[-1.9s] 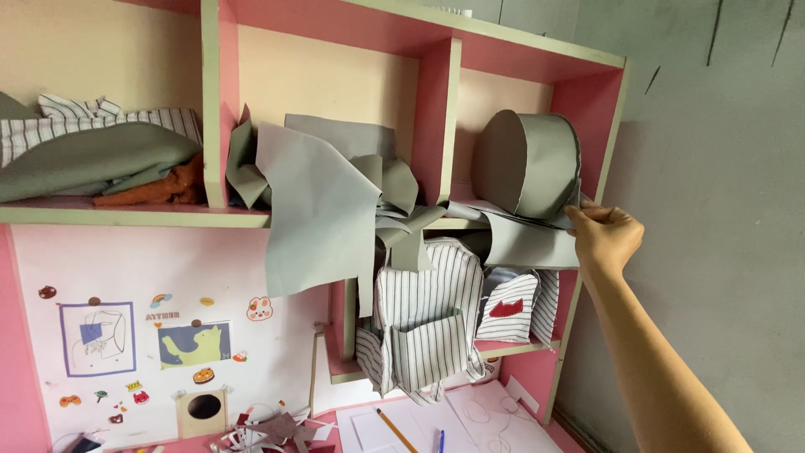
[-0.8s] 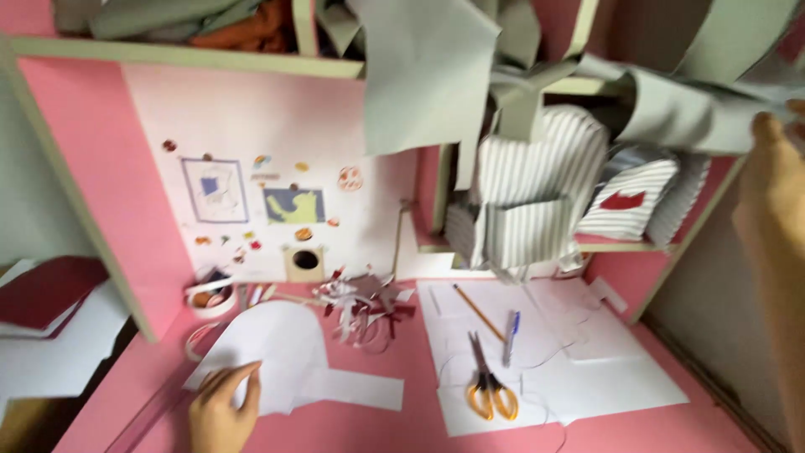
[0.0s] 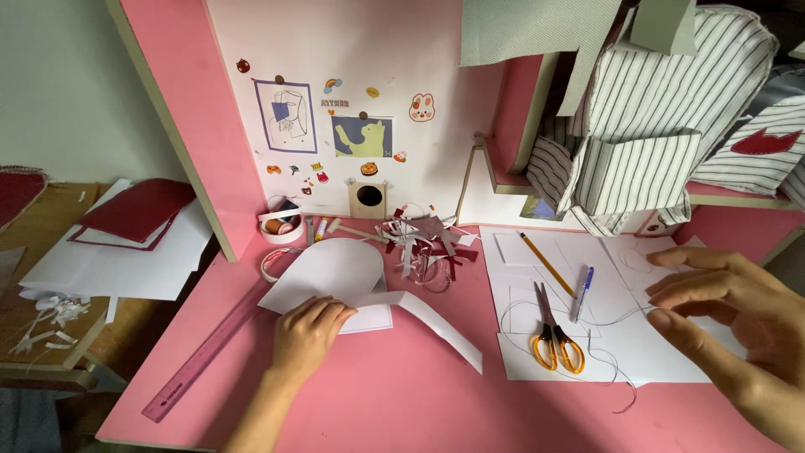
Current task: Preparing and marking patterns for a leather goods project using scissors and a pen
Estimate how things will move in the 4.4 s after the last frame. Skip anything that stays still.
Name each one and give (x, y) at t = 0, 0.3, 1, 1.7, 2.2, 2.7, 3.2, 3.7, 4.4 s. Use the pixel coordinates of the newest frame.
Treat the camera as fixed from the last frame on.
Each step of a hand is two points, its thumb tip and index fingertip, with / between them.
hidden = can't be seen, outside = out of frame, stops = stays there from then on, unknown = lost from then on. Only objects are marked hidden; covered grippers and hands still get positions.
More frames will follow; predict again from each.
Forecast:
arch-shaped white pattern piece: (327, 277) (345, 281) (336, 272) (326, 274) (324, 267) (321, 256) (213, 316) (126, 444) outside
long white paper strip: (421, 315) (443, 334) (428, 344) stops
gray-green strip with white backing: hidden hidden hidden outside outside outside (312, 369) (192, 403) (230, 385)
left hand: (353, 310)/(340, 317) (368, 321)/(339, 329) (347, 315)/(341, 301) (286, 310)/(258, 283) unknown
right hand: (659, 317)/(656, 310) (660, 351)/(655, 348) (595, 418)/(593, 416) outside outside unknown

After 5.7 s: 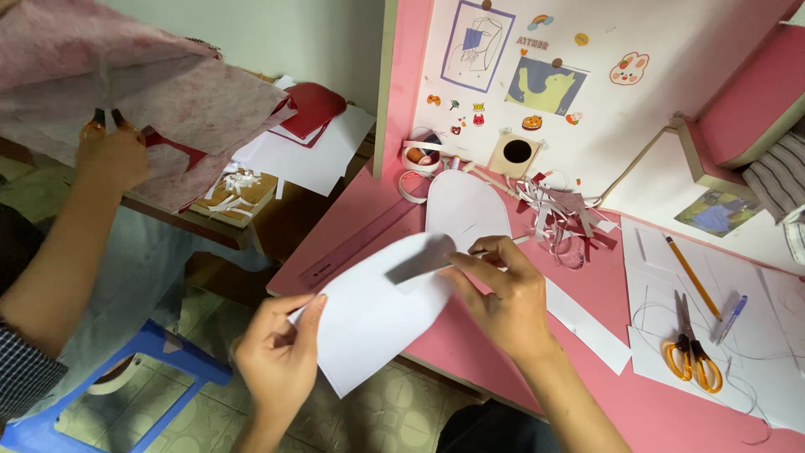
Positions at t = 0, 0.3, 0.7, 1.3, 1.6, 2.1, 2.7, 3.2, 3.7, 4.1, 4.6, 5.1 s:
arch-shaped white pattern piece: (371, 312) (344, 285) (357, 307) (381, 374) (393, 386) (390, 355) (426, 329) (425, 330) (428, 328) (428, 332) (433, 329) (456, 334)
gray-green strip with white backing: (425, 262) (428, 267) (425, 272) (425, 293) (436, 297) (449, 296) (491, 293) (496, 296) (498, 293) (502, 296) (511, 298) (524, 297)
left hand: (322, 303)/(313, 301) (282, 300)/(271, 303) (308, 314)/(298, 315) (375, 350)/(374, 338) (377, 357)/(379, 349) (383, 365)/(384, 363) (405, 390)/(388, 387) (400, 392)/(394, 397) (399, 394)/(395, 396) (402, 396)/(398, 399) (409, 394)/(409, 399) (426, 386)/(419, 387)
right hand: (445, 271)/(448, 253) (431, 284)/(423, 275) (423, 294)/(410, 284) (401, 330)/(385, 320) (405, 343)/(391, 331) (410, 354)/(401, 348) (428, 374)/(424, 367) (430, 383)/(419, 377) (432, 377)/(417, 371) (432, 378)/(418, 371) (445, 381)/(432, 375) (457, 373)/(447, 364)

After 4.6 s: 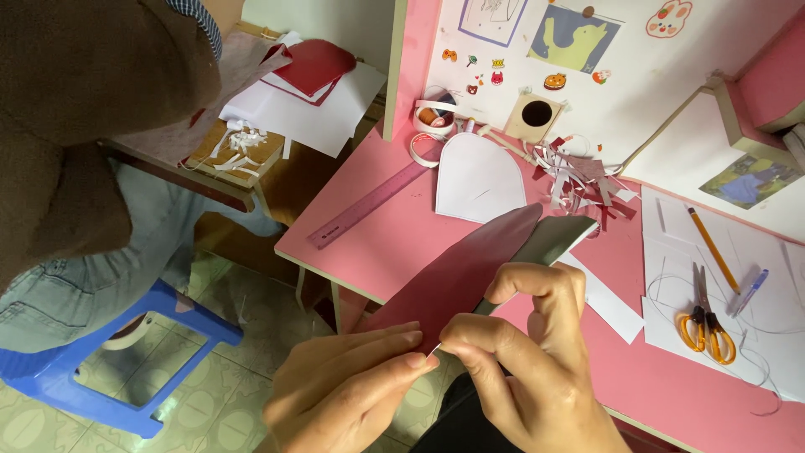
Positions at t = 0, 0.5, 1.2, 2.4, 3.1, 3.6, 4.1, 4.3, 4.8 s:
arch-shaped white pattern piece: (450, 282) (473, 289) (483, 289) (386, 252) (386, 216) (382, 260) (369, 251) (367, 251) (384, 260)
gray-green strip with white backing: (535, 252) (549, 252) (574, 254) (405, 178) (457, 165) (405, 174) (374, 170) (368, 171) (365, 187)
left hand: (424, 347)/(424, 351) (441, 341)/(434, 341) (457, 346)/(437, 343) (337, 212)/(333, 205) (321, 215)/(320, 214) (317, 246)/(317, 243) (308, 244)/(307, 241) (303, 244)/(304, 242) (327, 242)/(328, 243)
right hand: (461, 336)/(447, 330) (473, 328)/(462, 319) (486, 318)/(480, 317) (406, 177)/(403, 177) (469, 159)/(464, 157) (407, 162)/(398, 167) (385, 170)/(374, 176) (376, 172)/(369, 180) (362, 188)/(356, 197)

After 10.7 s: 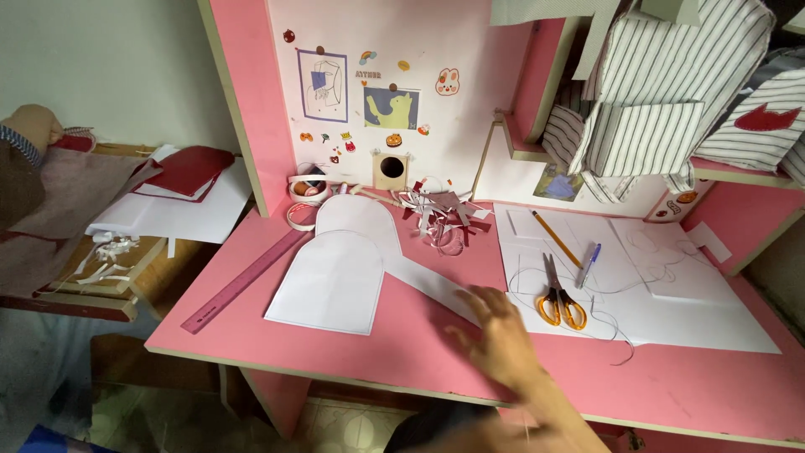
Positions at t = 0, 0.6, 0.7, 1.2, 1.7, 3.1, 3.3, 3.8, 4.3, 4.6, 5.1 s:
arch-shaped white pattern piece: (330, 282) (341, 252) (344, 227) (335, 161) (374, 208) (381, 225) stops
arch-shaped white pattern piece: (357, 221) (357, 221) (355, 210) (347, 163) (362, 216) (354, 239) stops
long white paper strip: (434, 288) (443, 291) (444, 288) (418, 286) (411, 296) (400, 292) (401, 293) (411, 303) (404, 308) (387, 315) (392, 374)
left hand: (531, 432)/(556, 423) (318, 250)/(300, 261) (318, 237)/(313, 246) (316, 185)/(311, 178) (361, 212)/(330, 191) (317, 290)/(355, 268) (329, 286)/(362, 276) (353, 304)/(366, 292) (444, 331)/(452, 330) (453, 332)/(458, 323) (495, 375)/(495, 375)
right hand: (447, 333)/(450, 295) (481, 329)/(488, 297) (483, 328)/(488, 298) (495, 318)/(488, 309) (501, 318)/(488, 307) (507, 316)/(493, 308) (461, 331)/(470, 295) (487, 319)/(483, 304) (495, 307)/(479, 309) (475, 328)/(473, 322) (517, 376)/(515, 370)

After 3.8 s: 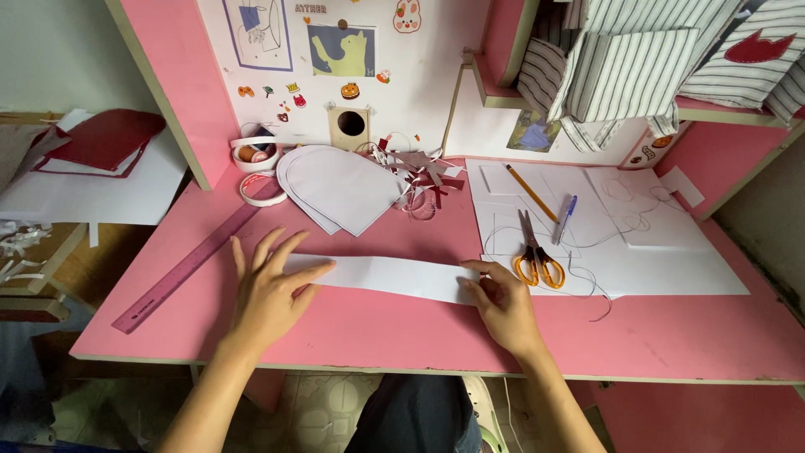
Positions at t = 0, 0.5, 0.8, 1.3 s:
long white paper strip: (381, 274) (373, 281) (354, 292) (362, 361)
left hand: (315, 281)/(329, 267) (420, 303)/(427, 301) (429, 303)/(434, 294) (476, 350)/(477, 349)
right hand: (465, 285)/(459, 269) (473, 272)/(455, 276) (453, 297)/(451, 291) (501, 349)/(499, 343)

